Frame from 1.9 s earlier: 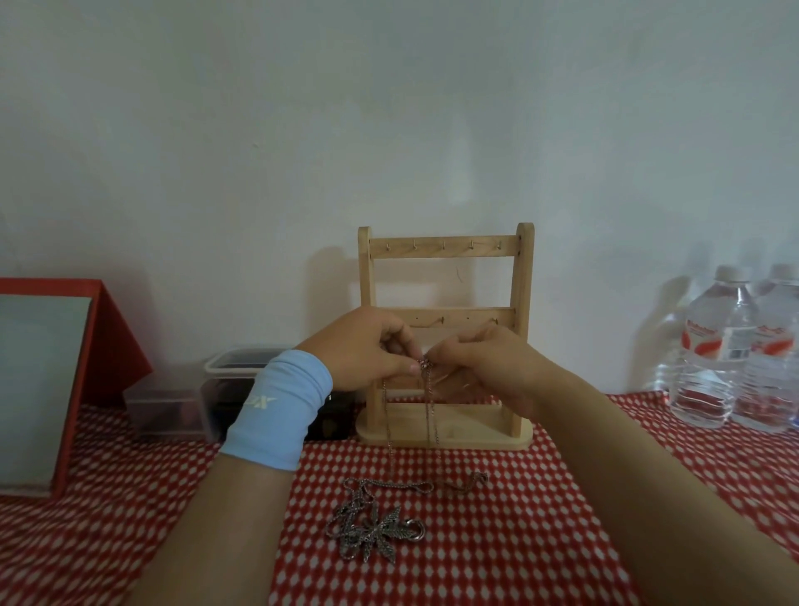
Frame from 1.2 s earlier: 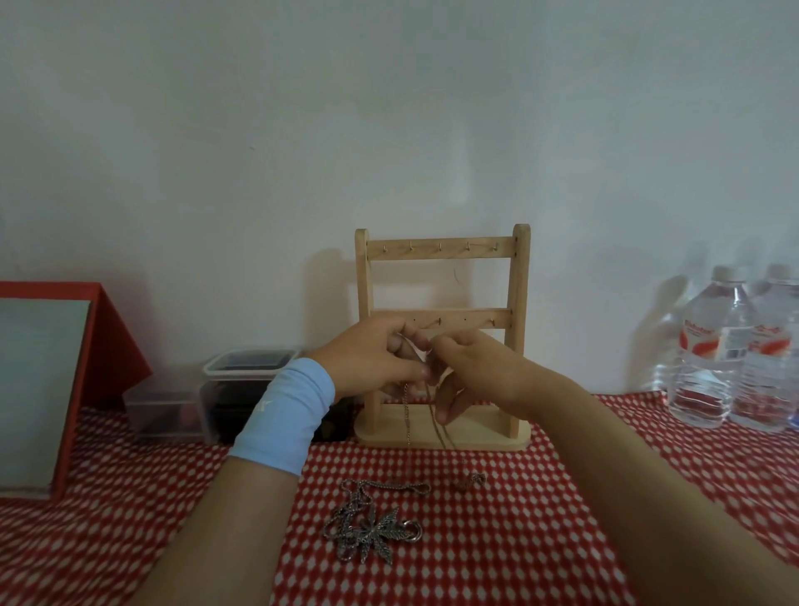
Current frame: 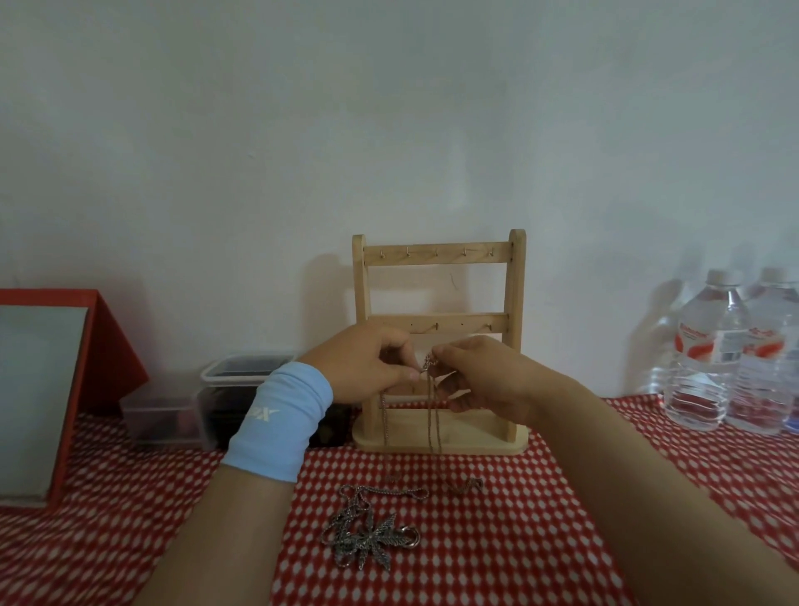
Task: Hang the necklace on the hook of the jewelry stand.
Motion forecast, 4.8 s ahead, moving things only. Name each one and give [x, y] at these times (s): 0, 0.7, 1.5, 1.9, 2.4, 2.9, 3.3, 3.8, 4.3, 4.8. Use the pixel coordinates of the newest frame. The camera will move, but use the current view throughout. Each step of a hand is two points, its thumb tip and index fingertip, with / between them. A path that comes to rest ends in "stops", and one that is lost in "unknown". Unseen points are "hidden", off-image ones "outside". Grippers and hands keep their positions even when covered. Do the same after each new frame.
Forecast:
thin metal chain necklace: [393, 387] [391, 388] [400, 381] [405, 381] [383, 352] [366, 347] [356, 353] [383, 387] [311, 372] [388, 374]
thin silver chain necklace: [434, 425] [444, 424] [424, 422] [419, 422] [405, 414] [375, 434] [416, 410] [423, 400] [427, 419] [442, 467]
left hand: [419, 371]/[416, 372] [417, 361]/[414, 362] [411, 345]/[416, 341] [412, 339]/[402, 349] [339, 261]/[338, 273] [354, 250]/[364, 258] [340, 256]/[350, 262] [378, 384]/[381, 399] [297, 337]/[307, 355] [412, 347]/[416, 364]
right hand: [433, 349]/[422, 370] [430, 344]/[424, 359] [421, 334]/[410, 351] [418, 352]/[412, 366] [433, 385]/[444, 412] [446, 422]/[442, 417] [400, 396]/[408, 435] [431, 399]/[424, 413] [431, 399]/[440, 415] [397, 378]/[385, 324]

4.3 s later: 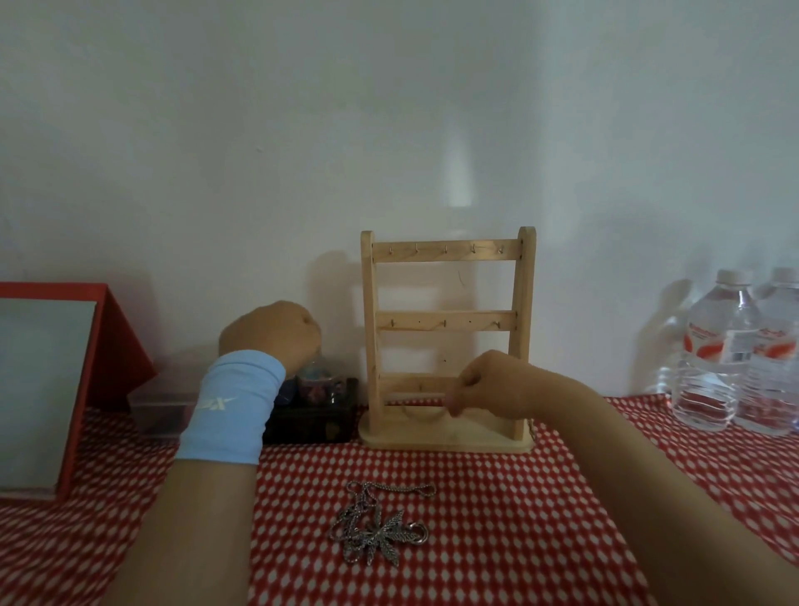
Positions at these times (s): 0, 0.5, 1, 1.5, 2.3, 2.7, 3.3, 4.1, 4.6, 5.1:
thin metal chain necklace: [318, 369] [397, 370] [387, 382] [442, 365] [419, 328] stops
thin silver chain necklace: [434, 416] [450, 464] [450, 464] [450, 464] [450, 464] [450, 464] [445, 463] [437, 407] [432, 373] [424, 351]
left hand: [305, 333]/[314, 351] [421, 343]/[424, 361] [356, 348]/[383, 346] [440, 363]/[453, 384] [380, 318]/[371, 358] [391, 368]/[386, 389] [447, 445]/[443, 435] [403, 377]/[411, 382] [401, 307]/[413, 311] [387, 291]/[396, 295]
right hand: [439, 396]/[447, 413] [406, 375]/[394, 321] [423, 373]/[425, 404] [447, 345]/[447, 366] [458, 327]/[480, 364] [439, 373]/[458, 400] [448, 470]/[448, 462] [444, 404]/[441, 415] [439, 369]/[432, 375] [433, 356]/[431, 383]

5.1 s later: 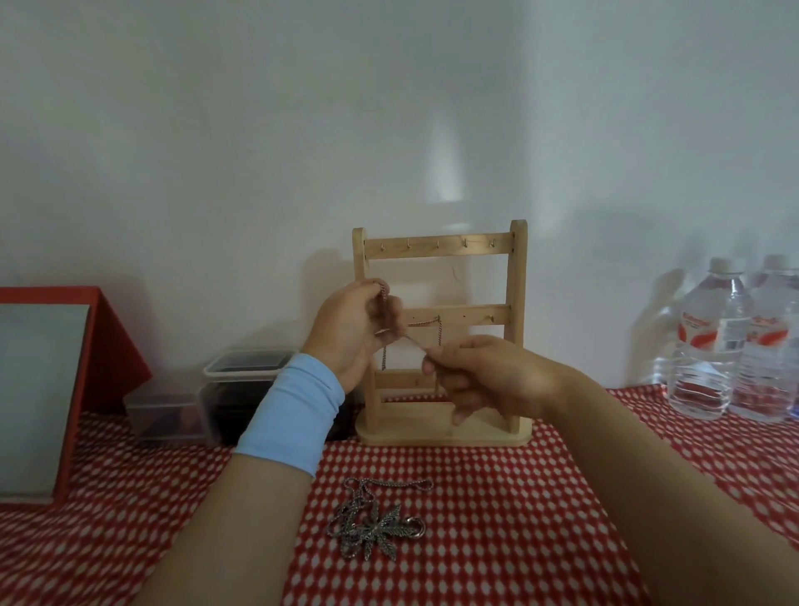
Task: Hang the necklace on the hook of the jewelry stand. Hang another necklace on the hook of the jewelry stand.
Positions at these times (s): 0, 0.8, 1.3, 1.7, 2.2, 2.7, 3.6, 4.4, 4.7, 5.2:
thin silver chain necklace: [417, 346] [459, 381] [506, 307] [517, 338] [484, 345] stops
tangled chain with leaf and ring pendants: [376, 525] [376, 525] [376, 525] [376, 525] [376, 525] [376, 525] [407, 463] [432, 406] [422, 378] [420, 361]
left hand: [379, 287]/[389, 291] [442, 355]/[442, 382] [447, 315]/[459, 335] [467, 369]/[467, 384] [457, 374]/[460, 380] [390, 449]/[398, 446] [420, 343]/[428, 349] [434, 368]/[419, 395] [427, 400]/[416, 377] [421, 354]/[418, 345]
right hand: [428, 350]/[425, 378] [463, 350]/[463, 365] [516, 297]/[526, 325] [502, 369]/[508, 389] [468, 383]/[501, 404] [400, 490]/[401, 483] [429, 410]/[419, 431] [426, 384]/[398, 389] [422, 359]/[403, 349] [421, 365]/[385, 334]

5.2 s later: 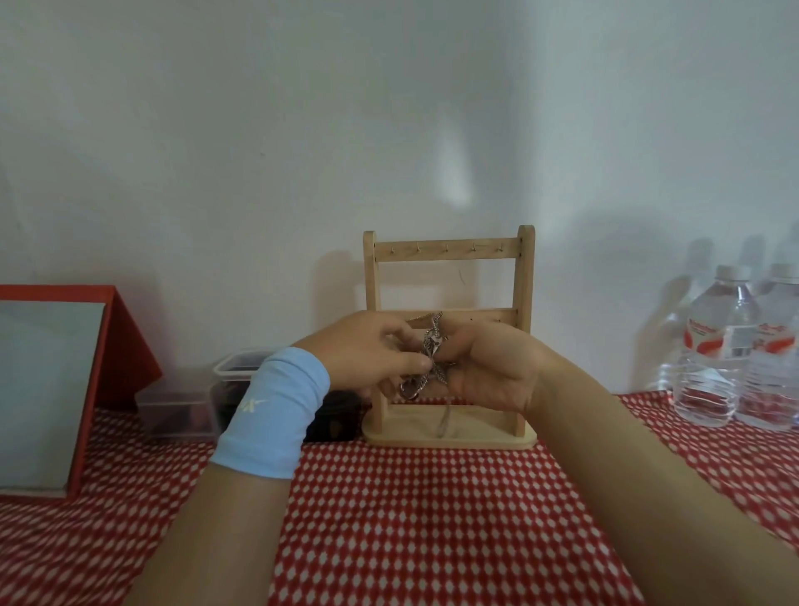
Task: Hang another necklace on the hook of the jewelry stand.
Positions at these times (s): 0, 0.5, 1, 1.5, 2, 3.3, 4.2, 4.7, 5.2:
tangled chain with leaf and ring pendants: [428, 362] [429, 394] [434, 387] [430, 361] [432, 362] [408, 441] [389, 419] [420, 437] [409, 438]
left hand: [429, 356]/[426, 347] [413, 364]/[420, 367] [423, 412]/[422, 359] [423, 303]/[419, 319] [412, 290]/[418, 300] [415, 421]/[416, 433] [412, 392]/[381, 405] [427, 403]/[418, 382] [409, 367]/[413, 377]
right hand: [429, 366]/[393, 335] [434, 385]/[413, 388] [434, 369]/[428, 355] [437, 347]/[415, 361] [430, 388]/[435, 394] [425, 432]/[420, 425] [427, 421]/[415, 416] [417, 400]/[413, 379] [426, 385]/[420, 384]

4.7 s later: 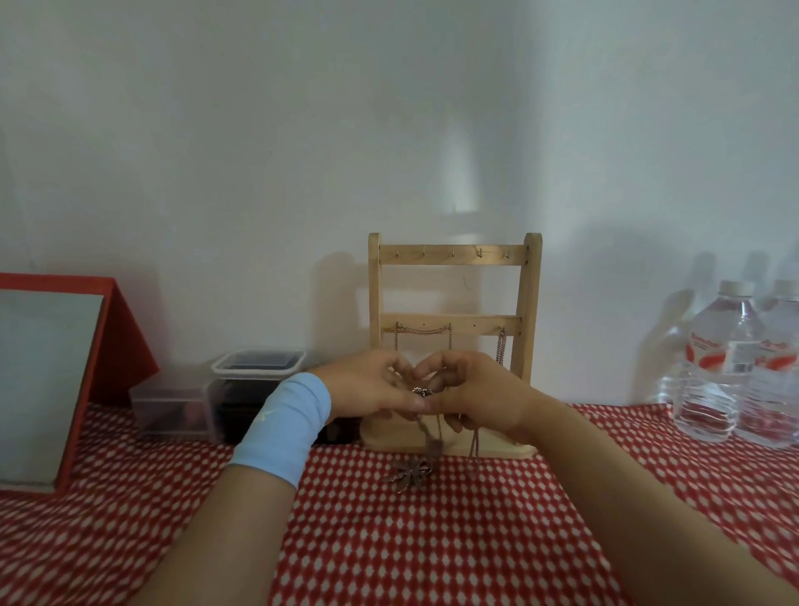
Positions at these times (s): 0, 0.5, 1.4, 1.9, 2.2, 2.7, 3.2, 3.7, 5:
left hand: [429, 409]/[420, 387] [411, 372]/[415, 382] [415, 376]/[417, 375] [419, 357]/[422, 366] [426, 356]/[424, 358] [418, 345]/[429, 341] [440, 364]/[429, 352] [431, 368]/[437, 361] [428, 373]/[446, 373]
right hand: [419, 406]/[415, 384] [428, 391]/[422, 390] [436, 374]/[426, 369] [446, 408]/[427, 404] [429, 384]/[413, 385] [435, 378]/[432, 386] [429, 365]/[432, 372] [441, 364]/[444, 360] [460, 332]/[452, 344]

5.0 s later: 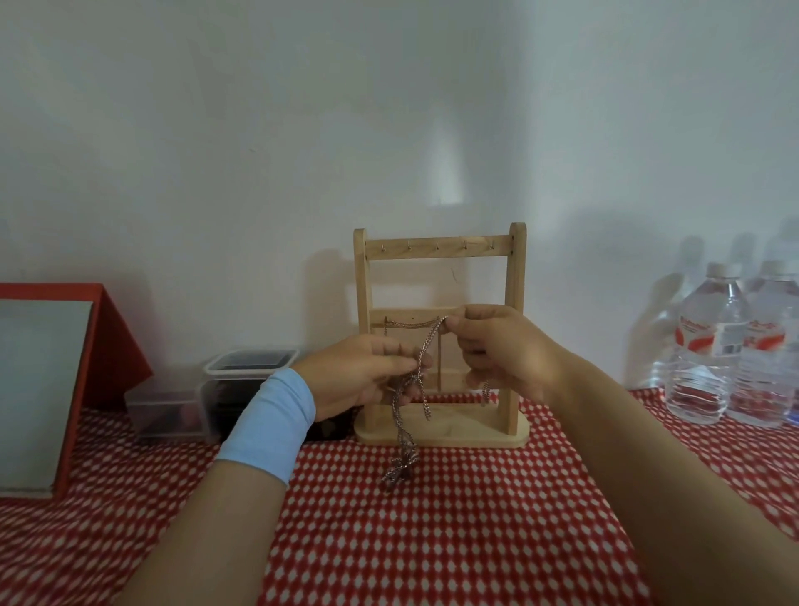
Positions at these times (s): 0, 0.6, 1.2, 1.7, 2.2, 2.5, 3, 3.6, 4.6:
tangled chain with leaf and ring pendants: [403, 437] [382, 434] [388, 436] [379, 436] [383, 433] [385, 436] [403, 442] [408, 445] [416, 467]
left hand: [416, 366]/[434, 365] [410, 380]/[414, 353] [413, 374]/[415, 348] [404, 356]/[412, 363] [395, 338]/[411, 344] [396, 355]/[405, 338] [401, 382]/[412, 347] [367, 327]/[378, 344] [410, 455]/[413, 439]
right hand: [447, 323]/[439, 335] [428, 406]/[420, 415] [419, 347]/[415, 361] [423, 355]/[416, 367] [437, 311]/[433, 336] [447, 337]/[438, 358] [408, 376]/[400, 378] [432, 390]/[436, 399] [413, 461]/[406, 440]

